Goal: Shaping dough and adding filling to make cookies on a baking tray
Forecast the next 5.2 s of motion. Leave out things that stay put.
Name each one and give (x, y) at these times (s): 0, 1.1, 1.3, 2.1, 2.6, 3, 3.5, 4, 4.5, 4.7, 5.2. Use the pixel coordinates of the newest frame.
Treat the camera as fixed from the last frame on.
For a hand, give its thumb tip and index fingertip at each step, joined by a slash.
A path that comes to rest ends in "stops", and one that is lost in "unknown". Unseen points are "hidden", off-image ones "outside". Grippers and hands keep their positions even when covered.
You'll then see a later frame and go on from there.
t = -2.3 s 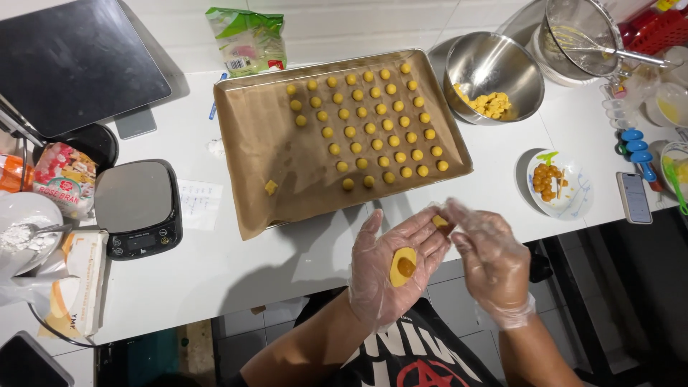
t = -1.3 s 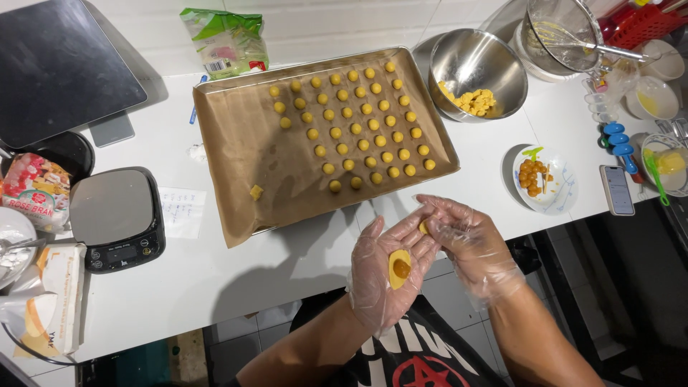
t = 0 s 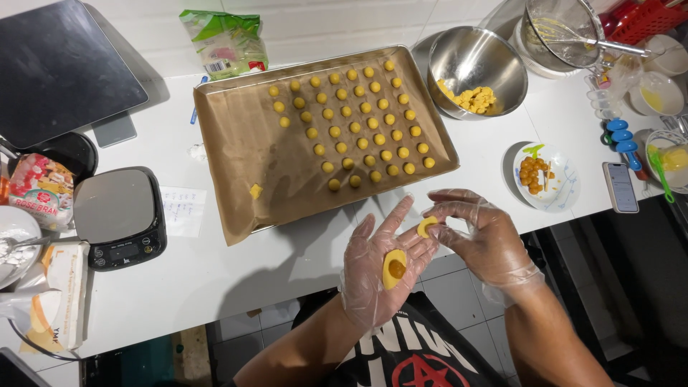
yellow cookie dough with filling: (393, 269) (382, 262) (382, 262) (386, 260) (390, 258) (394, 238) (397, 230) stops
small flattened piece of yellow dough: (427, 226) (386, 258) (387, 260) hidden hidden hidden hidden hidden hidden hidden hidden
left hand: (371, 214)/(412, 195) (351, 206)/(413, 189) (352, 206)/(414, 191) (343, 210)/(391, 179) (343, 217)/(357, 194) (337, 208)/(365, 197) (405, 239)/(391, 218) (398, 234)/(385, 217) stops
right hand: (428, 231)/(425, 217) (394, 269)/(390, 255) (392, 266)/(393, 249) (413, 266)/(424, 221) (388, 269)/(389, 248) (400, 241)/(393, 224) (391, 249)/(389, 220) (392, 243)/(396, 218) (393, 233)/(396, 218) (395, 235)/(399, 217) (403, 227)/(401, 213)

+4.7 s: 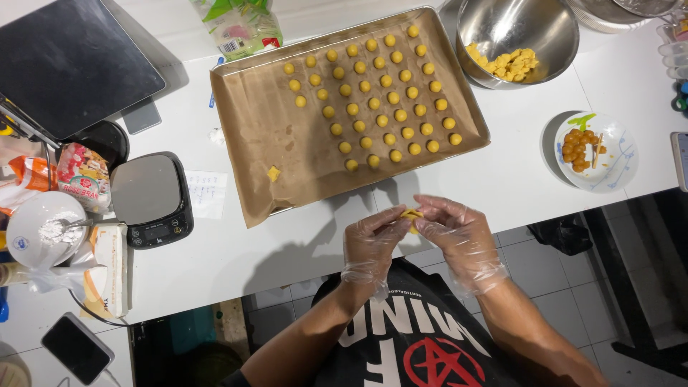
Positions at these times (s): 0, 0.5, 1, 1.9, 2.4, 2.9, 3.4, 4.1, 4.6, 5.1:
yellow cookie dough with filling: (411, 218) (414, 219) (412, 221) (410, 217) (418, 225) (422, 215) (428, 226) (462, 222) (548, 188) (527, 191)
left hand: (416, 222)/(406, 204) (415, 220)/(405, 205) (415, 216)/(408, 204) (416, 213)/(417, 207) (415, 211)/(427, 209) (419, 213)/(422, 200) (423, 231)/(423, 209) (459, 226)/(468, 206) (536, 191)/(545, 167) (503, 157)/(536, 129)
right hand: (410, 223)/(415, 204) (420, 215)/(418, 200) (418, 219)/(419, 209) (415, 224)/(419, 211) (420, 234)/(422, 217) (420, 232)/(431, 212) (429, 236)/(439, 220) (461, 235)/(470, 225) (538, 195)/(559, 183) (580, 238)/(552, 179)

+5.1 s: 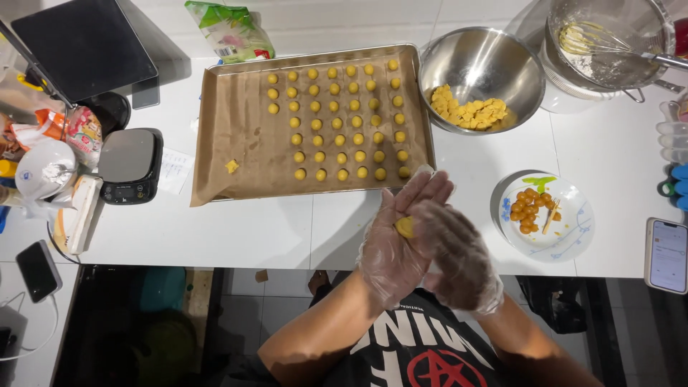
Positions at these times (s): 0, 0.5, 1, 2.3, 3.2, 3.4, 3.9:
yellow cookie dough with filling: (405, 227) (418, 231) (424, 237) hidden hidden hidden hidden
left hand: (387, 189)/(427, 170) (392, 195)/(437, 174) (417, 206)/(444, 171) (224, 202)/(314, 152) (185, 206)/(195, 161) (165, 194)/(212, 195) (165, 171)/(225, 146)
right hand: (426, 283)/(416, 219) (422, 237)/(431, 229) (429, 234)/(431, 225) (354, 209)/(333, 201) (215, 227)/(234, 178) (188, 232)/(210, 186) (157, 248)/(174, 153)

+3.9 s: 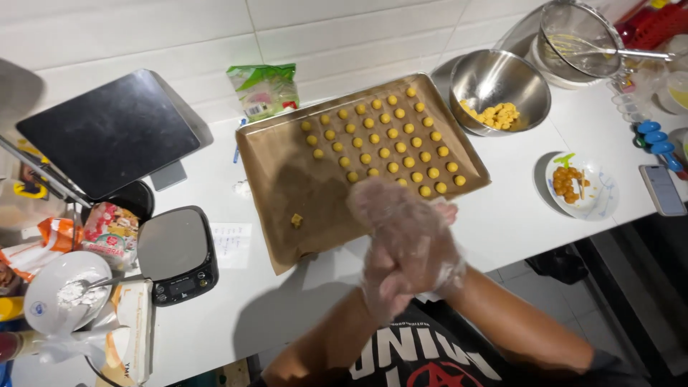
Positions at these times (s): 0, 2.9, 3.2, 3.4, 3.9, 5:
yellow cookie dough with filling: hidden hidden hidden hidden (436, 208) (473, 222)
right hand: (385, 308)/(364, 205) (444, 187)/(437, 148) (427, 195)/(431, 143) (447, 244)/(427, 160) (499, 217)/(498, 172) (476, 238)/(469, 207)

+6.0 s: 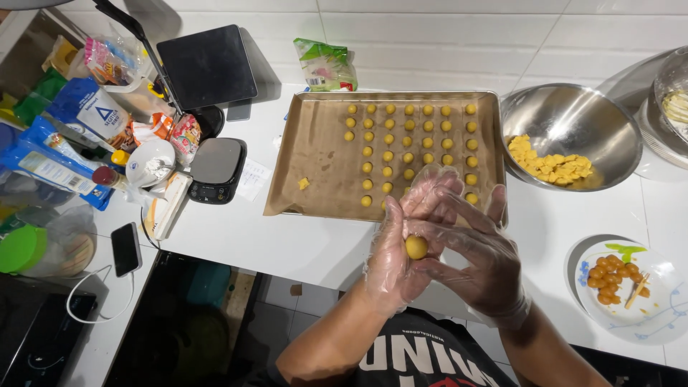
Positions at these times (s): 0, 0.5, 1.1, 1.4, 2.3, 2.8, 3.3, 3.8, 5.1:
yellow cookie dough with filling: (416, 247) (417, 256) (410, 230) (384, 242) (372, 247) (374, 241) (330, 215) (292, 201) (353, 159)
left hand: (386, 198)/(439, 175) (384, 206)/(434, 182) (352, 207)/(405, 180) (350, 198)/(401, 176) (343, 194)/(401, 174) (346, 196)/(396, 179) (313, 178)/(357, 167) (281, 182)/(321, 170) (231, 173)/(262, 162)
right hand: (416, 256)/(420, 226) (434, 273)/(431, 262) (409, 241)/(414, 214) (391, 246)/(384, 226) (375, 254)/(362, 233) (394, 256)/(406, 220) (352, 225)/(366, 195) (298, 220)/(308, 194) (358, 169)/(358, 156)

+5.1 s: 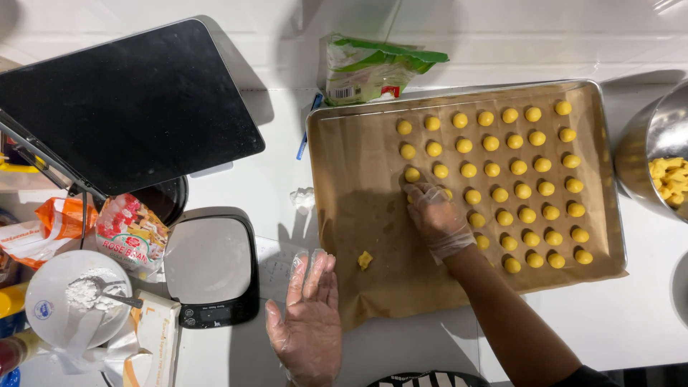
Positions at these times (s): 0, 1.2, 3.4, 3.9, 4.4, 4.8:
yellow cookie dough with filling: (411, 198) (412, 198) (426, 206) stops
left hand: (269, 301)/(305, 259) (407, 204)/(408, 189) unknown
right hand: (411, 204)/(404, 183) (417, 207)/(419, 187) (648, 160)/(636, 141) (569, 143)/(564, 140) (609, 163)/(606, 161) outside

